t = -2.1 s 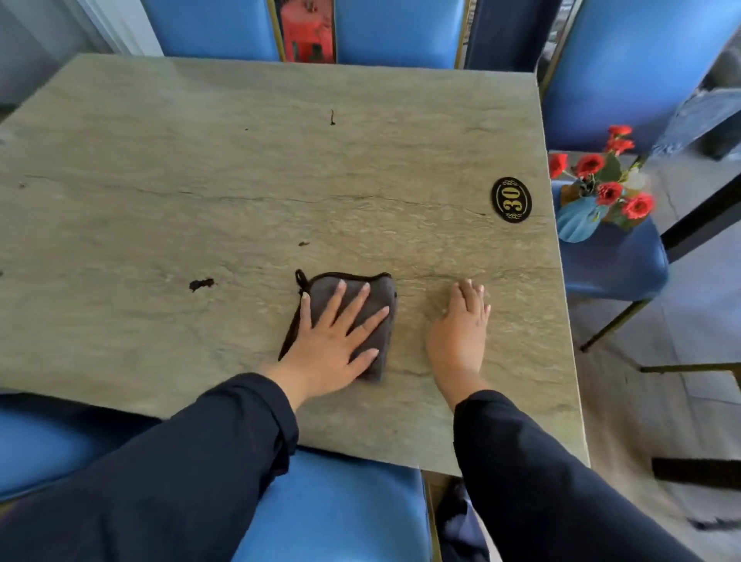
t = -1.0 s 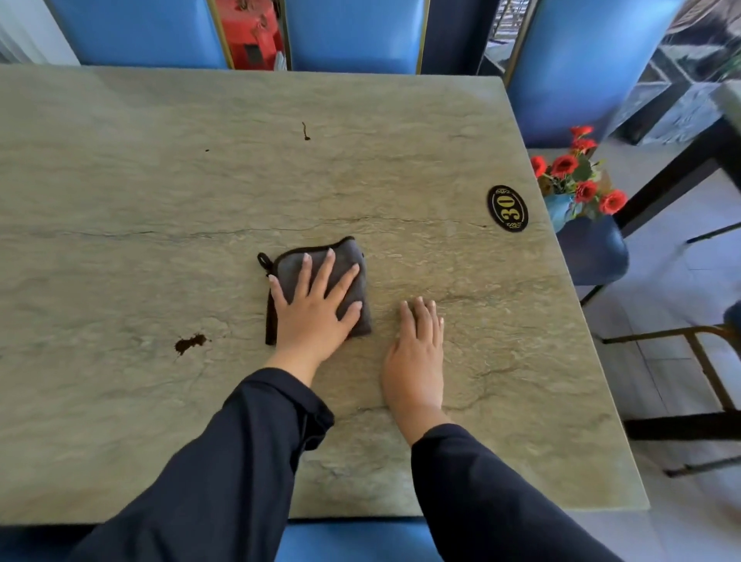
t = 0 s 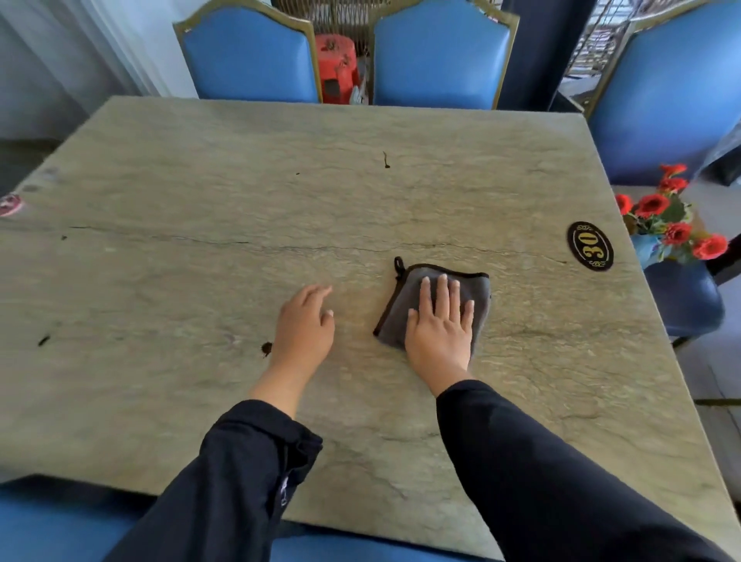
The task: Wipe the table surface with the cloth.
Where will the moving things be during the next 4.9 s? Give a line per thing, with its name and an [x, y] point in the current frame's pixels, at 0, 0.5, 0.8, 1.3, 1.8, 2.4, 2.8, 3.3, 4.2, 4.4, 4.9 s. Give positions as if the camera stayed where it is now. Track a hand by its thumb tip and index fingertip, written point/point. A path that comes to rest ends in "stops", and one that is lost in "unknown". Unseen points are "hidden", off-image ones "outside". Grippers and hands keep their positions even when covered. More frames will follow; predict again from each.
dark gray cloth with black trim: [435, 309] [409, 294] [325, 272] [348, 211] [423, 186] [381, 176] [301, 177] [290, 173] [354, 238] [289, 252] [334, 281]
left hand: [326, 307]/[330, 283] [274, 298]/[272, 267] [275, 285]/[270, 259] [295, 231]/[288, 206] [320, 207]/[312, 182] [268, 204]/[254, 181] [257, 205]/[243, 184] [257, 206]/[243, 185] [236, 273]/[225, 248] stops
right hand: [413, 307]/[432, 276] [375, 294]/[398, 266] [297, 288]/[308, 255] [319, 219]/[332, 192] [397, 172]/[430, 166] [350, 166]/[378, 155] [280, 188]/[286, 164] [264, 181]/[273, 160] [322, 237]/[350, 216] [259, 259]/[278, 228] [300, 275]/[333, 252]

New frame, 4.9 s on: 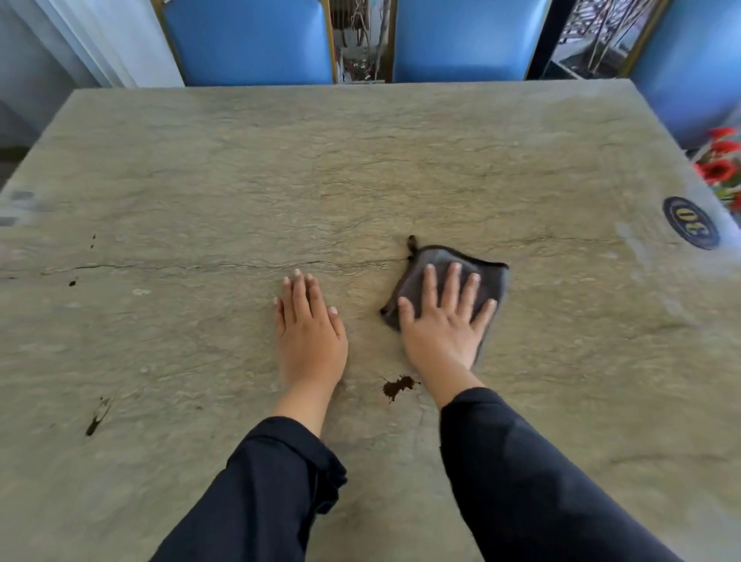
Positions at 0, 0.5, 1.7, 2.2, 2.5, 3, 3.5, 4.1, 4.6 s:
dark gray cloth with black trim: [447, 298] [488, 328] [416, 403] [414, 438] [352, 335] [410, 459] [506, 452] [401, 502] [288, 499]
left hand: [328, 306]/[302, 275] [327, 354]/[312, 315] [460, 431]/[467, 376] [463, 469]/[467, 407] [397, 340]/[388, 298] [463, 487]/[467, 423] [566, 495]/[572, 433] outside/[468, 503] [320, 561]/[351, 494]
right hand: [405, 296]/[435, 263] [442, 327]/[472, 292] [557, 386]/[565, 343] [560, 391]/[573, 350] [554, 398]/[572, 360] [561, 401]/[564, 354] [601, 402]/[591, 360] [501, 425]/[526, 392] [409, 434]/[441, 399]

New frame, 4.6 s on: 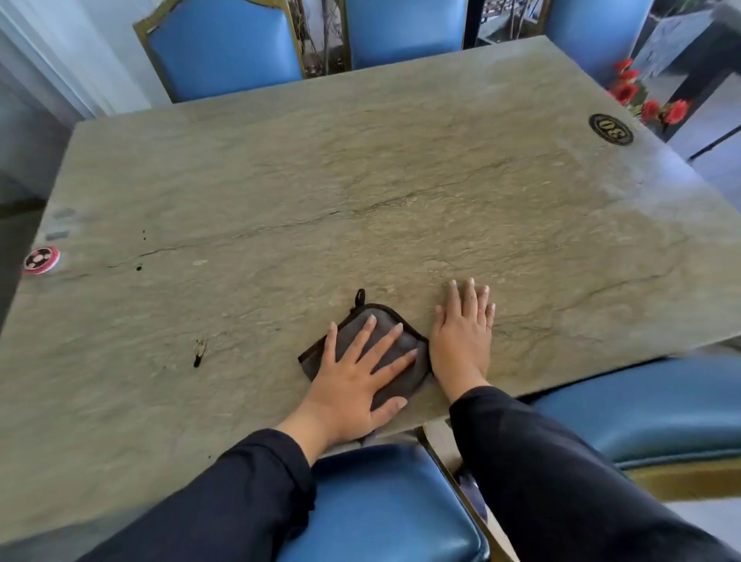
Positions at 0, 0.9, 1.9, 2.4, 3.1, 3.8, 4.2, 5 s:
dark gray cloth with black trim: [368, 364] [356, 333] [327, 240] [286, 214] [342, 253] [282, 267] [213, 280] [200, 277]
left hand: [403, 396]/[413, 350] [384, 328]/[380, 297] [264, 265]/[258, 246] [259, 261]/[236, 246] [225, 277]/[220, 251] [140, 313]/[141, 285] [138, 313]/[139, 285] [227, 271]/[233, 242]
right hand: [444, 304]/[461, 278] [439, 300]/[454, 277] [313, 252]/[306, 224] [267, 225]/[260, 199] [317, 264]/[329, 231] [251, 264]/[278, 240] [192, 297]/[199, 262] [271, 292]/[280, 257]

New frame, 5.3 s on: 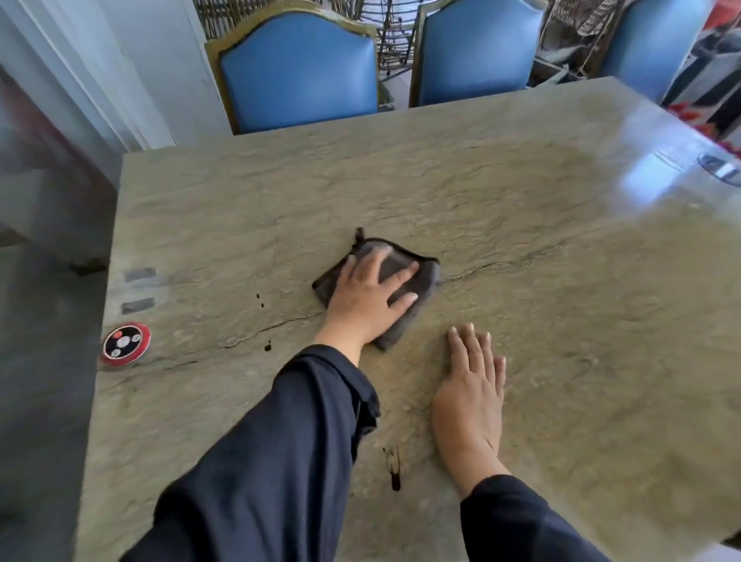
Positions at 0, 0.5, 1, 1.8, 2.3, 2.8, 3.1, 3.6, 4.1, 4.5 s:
dark gray cloth with black trim: [377, 291] [299, 258] [258, 280] [252, 339] [315, 358] [378, 436] [349, 435] [319, 483] [357, 557] [552, 506]
left hand: [408, 291]/[408, 261] [351, 260]/[335, 232] [309, 285]/[294, 253] [307, 337]/[291, 301] [365, 351]/[354, 318] [344, 438]/[349, 395] [217, 536]/[201, 480] [206, 557]/[201, 479] outside/[260, 502] [412, 499]/[388, 446]
right hand: [465, 375]/[464, 322] [434, 329]/[437, 292] [400, 330]/[403, 290] [415, 343]/[398, 308] [471, 395]/[460, 358] [428, 409]/[412, 378] [312, 452]/[303, 401] [283, 528]/[268, 466] outside outside/[501, 505]

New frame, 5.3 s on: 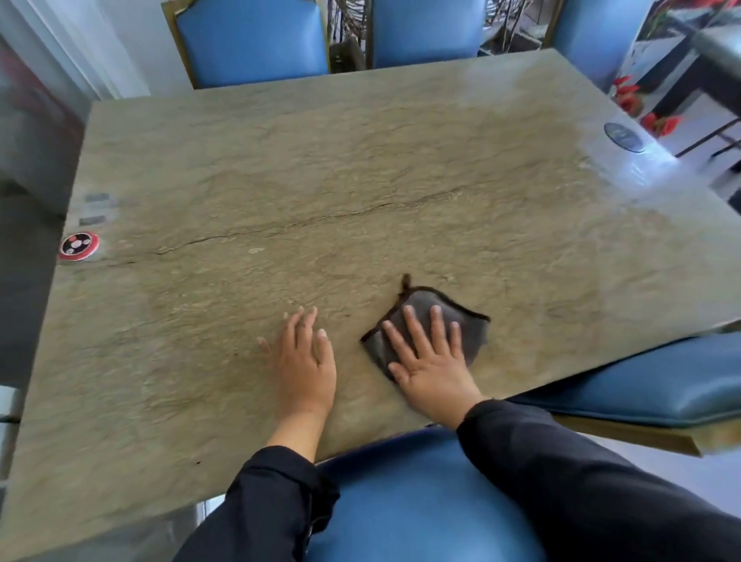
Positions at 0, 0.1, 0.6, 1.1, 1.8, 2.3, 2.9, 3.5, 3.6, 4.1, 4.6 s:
dark gray cloth with black trim: [426, 338] [386, 355] [484, 344] [384, 326] [338, 348] [429, 375] [498, 336] [537, 355] [531, 363] [553, 373] [538, 300]
left hand: [318, 331]/[313, 309] [320, 328]/[315, 308] [398, 340]/[388, 309] [240, 351]/[234, 330] [209, 358]/[209, 336] [357, 329]/[355, 308] [422, 337]/[419, 306] [437, 330]/[426, 296] [445, 332]/[426, 299] [451, 343]/[442, 306] [432, 340]/[413, 301]
right hand: [389, 361]/[388, 319] [358, 396]/[345, 357] [446, 367]/[447, 322] [356, 361]/[348, 318] [316, 387]/[302, 351] [429, 433]/[392, 373] [460, 353]/[461, 313] [518, 389]/[501, 335] [527, 399]/[494, 346] [592, 327]/[580, 326] [524, 321]/[513, 278]

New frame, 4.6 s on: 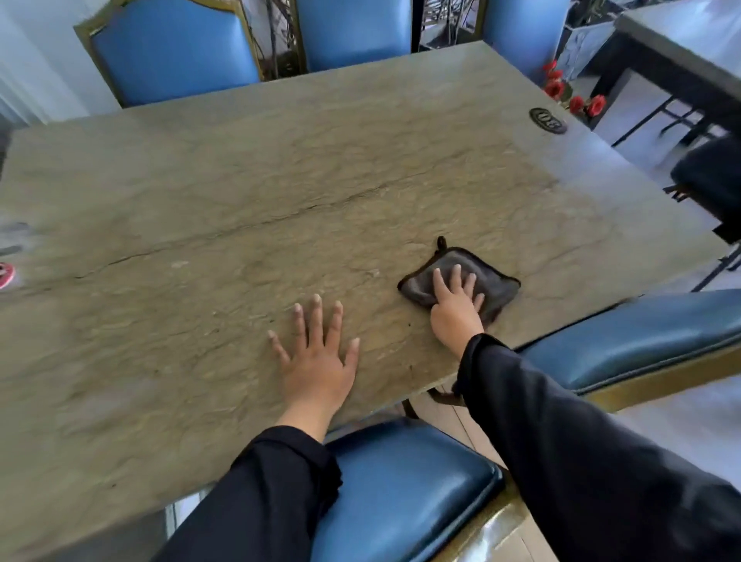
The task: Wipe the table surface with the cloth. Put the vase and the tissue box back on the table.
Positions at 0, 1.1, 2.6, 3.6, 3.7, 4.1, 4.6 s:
dark gray cloth with black trim: [460, 286] [435, 330] [650, 201] [712, 144] [716, 142] [675, 127] [628, 127]
left hand: [352, 337]/[332, 300] [358, 332]/[344, 299] [616, 190]/[620, 214] [711, 136]/[656, 132] [731, 122]/[656, 124] [661, 121]/[663, 117] [621, 129]/[607, 124]
right hand: [447, 309]/[437, 268] [468, 332]/[429, 311] [681, 220]/[650, 182] [730, 126]/[718, 129] [727, 125]/[716, 127] [684, 115]/[674, 112] [637, 120]/[631, 112]

